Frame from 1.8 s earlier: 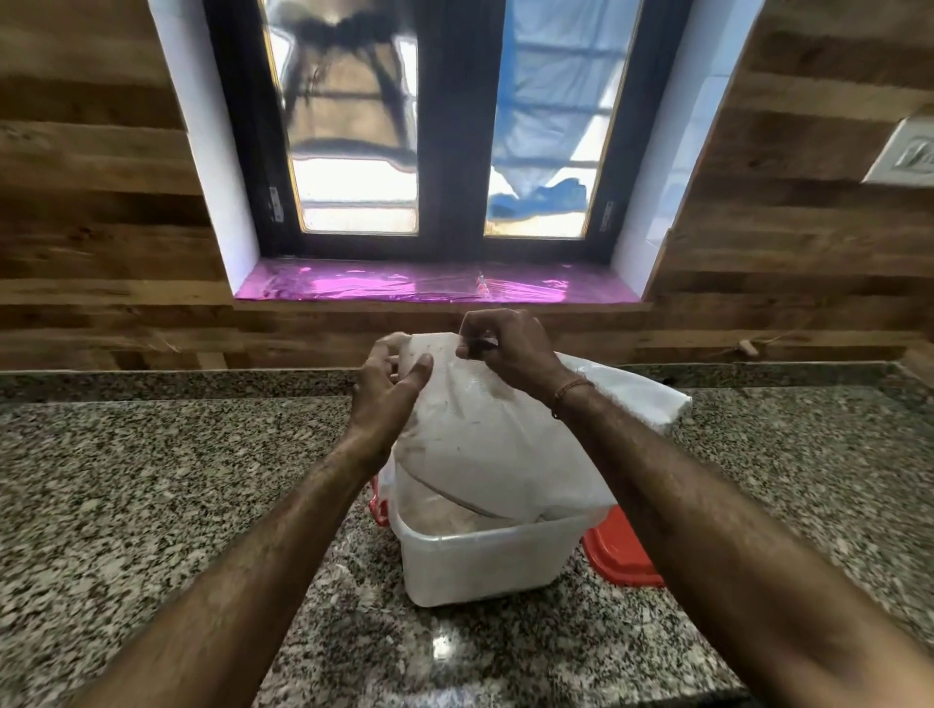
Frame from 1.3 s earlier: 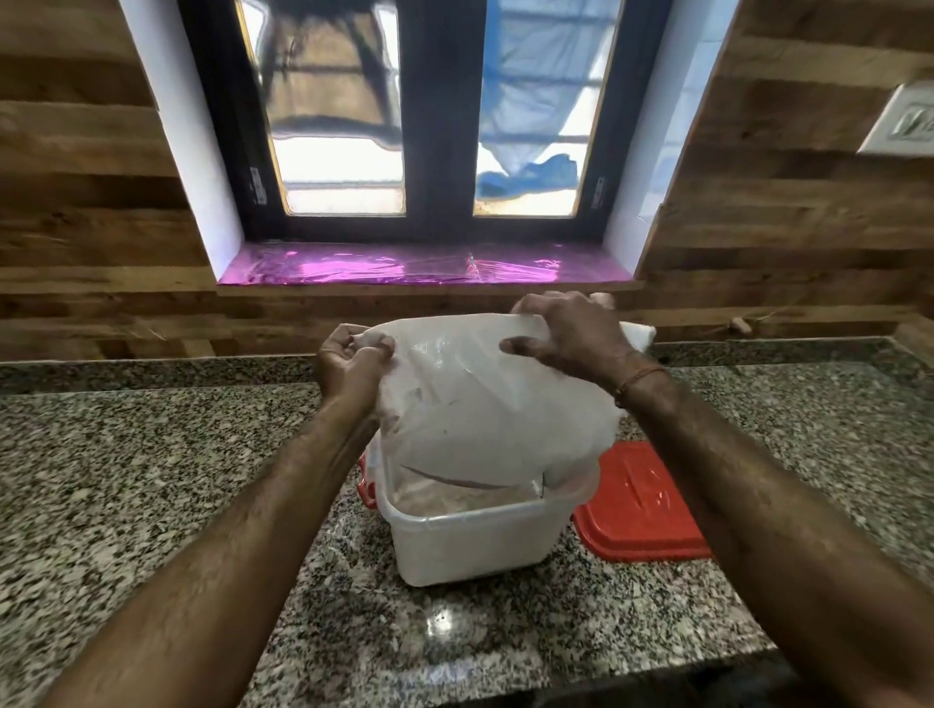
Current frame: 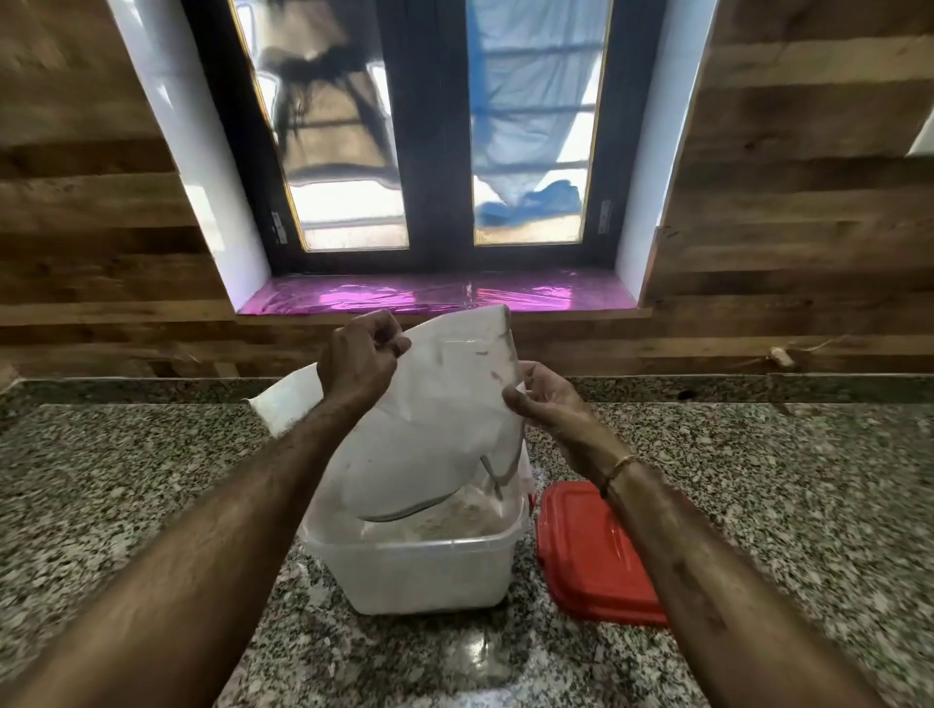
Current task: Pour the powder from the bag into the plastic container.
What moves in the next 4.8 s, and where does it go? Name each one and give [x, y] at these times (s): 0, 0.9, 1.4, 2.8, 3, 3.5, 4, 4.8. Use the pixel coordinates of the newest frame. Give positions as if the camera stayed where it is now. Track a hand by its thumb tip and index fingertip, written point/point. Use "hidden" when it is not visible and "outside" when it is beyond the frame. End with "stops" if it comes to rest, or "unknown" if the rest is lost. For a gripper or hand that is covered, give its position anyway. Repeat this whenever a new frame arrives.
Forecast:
white plastic bag: [420, 416] [400, 434] [414, 451] [401, 442] [406, 437] [417, 438] stops
left hand: [409, 338]/[400, 343] [388, 351]/[383, 352] [404, 369]/[402, 375] [324, 398]/[304, 395] [338, 434]/[332, 418] [341, 451]/[340, 438] [353, 427]/[350, 430] [330, 372]/[326, 368]
right hand: [501, 393]/[501, 387] [472, 369]/[461, 369] [476, 361]/[476, 365] [405, 387]/[415, 364] [426, 370]/[429, 359] [374, 327]/[379, 331] [390, 315]/[396, 322] [509, 368]/[539, 379]

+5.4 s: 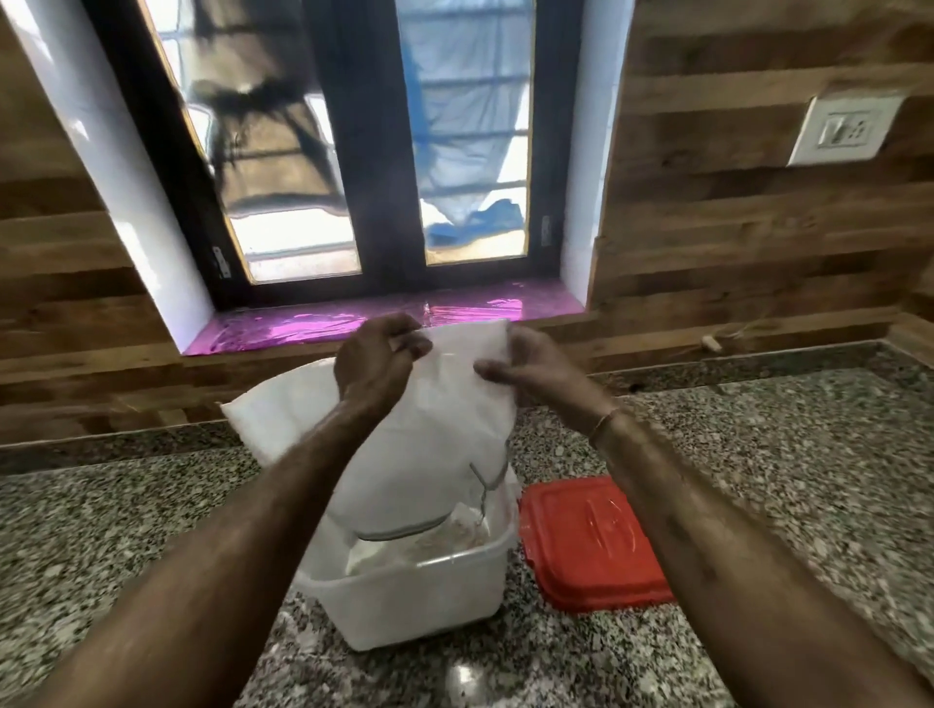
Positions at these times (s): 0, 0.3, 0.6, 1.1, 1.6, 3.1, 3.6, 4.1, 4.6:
white plastic bag: [409, 435] [410, 435] [412, 422] [411, 418] [417, 436] [415, 431] [406, 413] [385, 431] [385, 440]
left hand: [426, 337]/[426, 336] [476, 338]/[461, 323] [457, 313]/[448, 320] [439, 308]/[445, 307] [460, 324]/[465, 326] [323, 458]/[317, 445] [311, 435]/[296, 440] [314, 499]/[297, 492] [316, 503]/[296, 489]
right hand: [479, 369]/[479, 353] [475, 403]/[477, 399] [485, 451]/[493, 436] [502, 435]/[508, 436] [463, 442]/[468, 399] [494, 403]/[498, 390] [492, 410]/[493, 401] [475, 404]/[475, 393] [472, 445]/[472, 434]

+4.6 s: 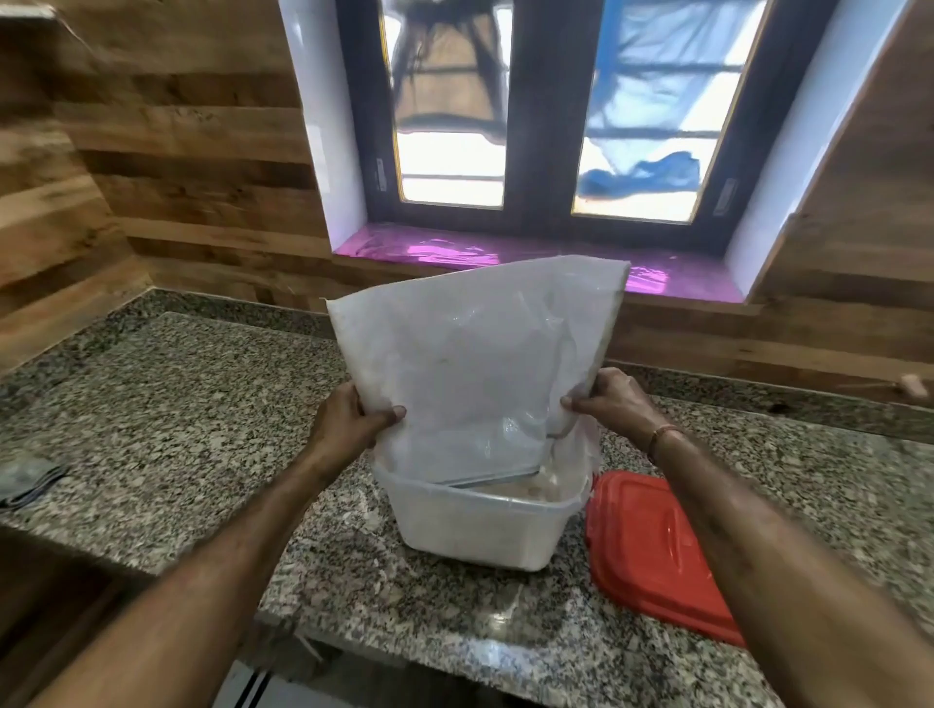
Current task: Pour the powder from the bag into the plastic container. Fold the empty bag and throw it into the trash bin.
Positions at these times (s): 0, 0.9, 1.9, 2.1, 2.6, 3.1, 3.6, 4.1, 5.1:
white plastic bag: [479, 372] [345, 351] [270, 465] [257, 457] stops
red plastic lid: [664, 555] [664, 555] [664, 555] [664, 555] [664, 555] [664, 555] [650, 543] [697, 529] [482, 417]
left hand: [404, 406]/[390, 389] [254, 350]/[249, 352] [205, 428]/[183, 412] [252, 379]/[234, 363] [484, 376]/[458, 343] [621, 454]/[581, 394] [611, 455]/[582, 396] [619, 455]/[582, 398] [420, 375]/[402, 365]
right hand: [562, 405]/[566, 394] [412, 332]/[415, 337] [330, 442]/[350, 428] [317, 387]/[338, 376] [537, 375]/[552, 357] [700, 535]/[747, 530] [665, 566]/[736, 546] [762, 546]/[776, 548] [554, 401]/[580, 413]

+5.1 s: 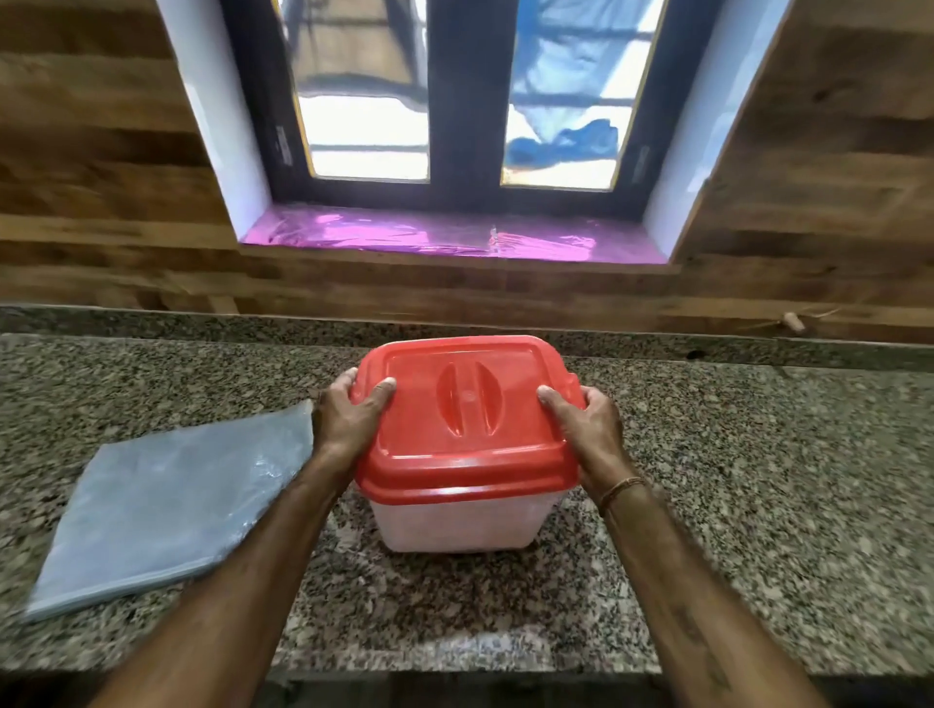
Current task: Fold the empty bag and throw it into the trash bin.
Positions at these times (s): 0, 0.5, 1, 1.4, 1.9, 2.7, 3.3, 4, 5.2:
white plastic bag: [175, 504] [175, 504] [175, 504] [175, 504] [175, 504] [175, 504] [202, 493] [214, 493] [204, 495]
translucent plastic container: [464, 514] [464, 514] [464, 514] [461, 512] [460, 392] [455, 363] [436, 359] stops
red plastic lid: [468, 412] [459, 412] [452, 405] [457, 397] [468, 297] [452, 278] [384, 297] stops
left hand: [391, 377]/[364, 367] [398, 369]/[357, 383] [384, 377]/[344, 383] [391, 373]/[355, 372] [419, 279]/[387, 284] [387, 299]/[353, 309] [151, 537]/[108, 511] [148, 522]/[134, 510] [128, 456]/[130, 468]
right hand: [540, 384]/[557, 390] [526, 394]/[560, 411] [538, 377]/[564, 388] [525, 373]/[547, 399] [519, 289]/[533, 315] [499, 297]/[540, 277] [277, 516]/[316, 508] [250, 519]/[266, 530] [284, 440]/[278, 459]

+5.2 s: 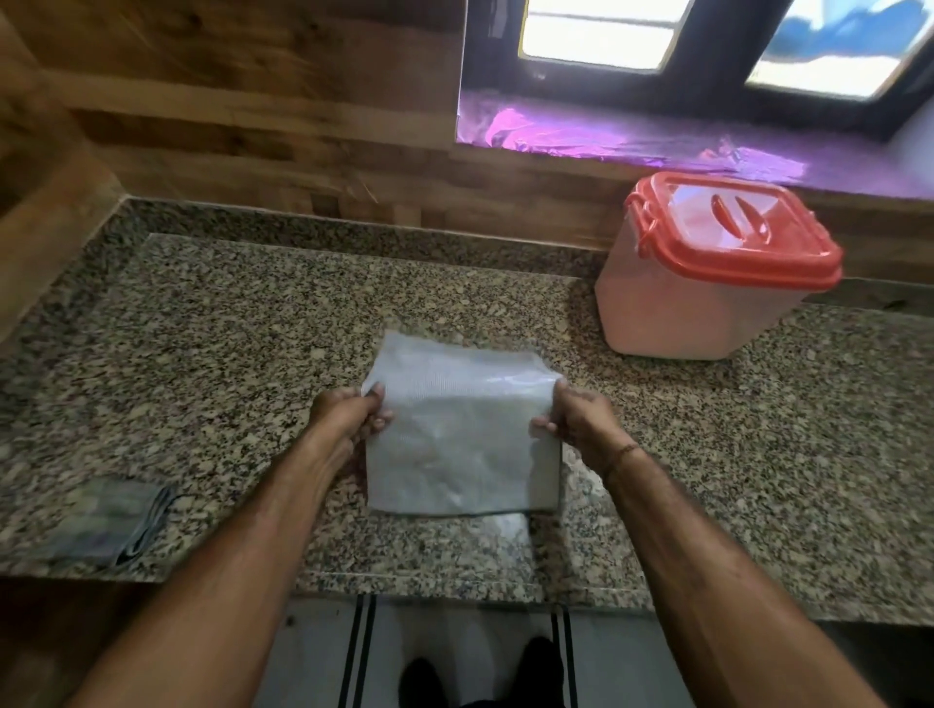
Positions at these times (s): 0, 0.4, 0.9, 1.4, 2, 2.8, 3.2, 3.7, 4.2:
white plastic bag: [461, 431] [451, 400] [471, 469] [477, 466] [492, 442] [408, 560] outside outside outside
left hand: [385, 388]/[379, 399] [369, 400]/[366, 425] [427, 502]/[396, 452] [437, 502]/[412, 499] [456, 461]/[449, 464] [403, 649]/[344, 655] outside outside outside
right hand: [554, 381]/[547, 400] [550, 385]/[549, 412] [554, 461]/[560, 466] [523, 477]/[517, 467] [555, 422]/[545, 442] [487, 534]/[522, 528] outside outside outside

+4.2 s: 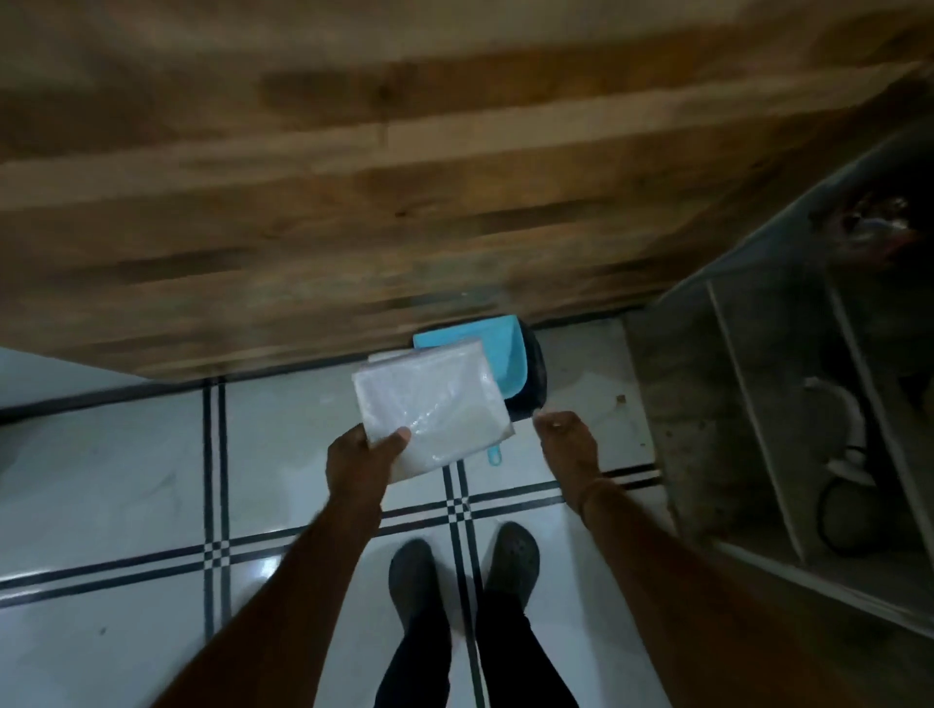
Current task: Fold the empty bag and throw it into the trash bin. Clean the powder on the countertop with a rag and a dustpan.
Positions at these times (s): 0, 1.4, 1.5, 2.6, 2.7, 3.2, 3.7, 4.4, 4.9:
white plastic bag: [432, 406] [463, 378] [464, 375] hidden hidden [515, 391] [515, 391] hidden hidden
blue dustpan: [489, 355] [546, 404] [542, 407] outside outside outside outside outside outside
left hand: [409, 429]/[394, 421] [460, 392]/[453, 388] [463, 395]/[455, 390] outside outside outside outside outside outside
right hand: [531, 413]/[533, 426] [545, 463]/[549, 470] [543, 463]/[546, 474] outside outside outside outside outside outside

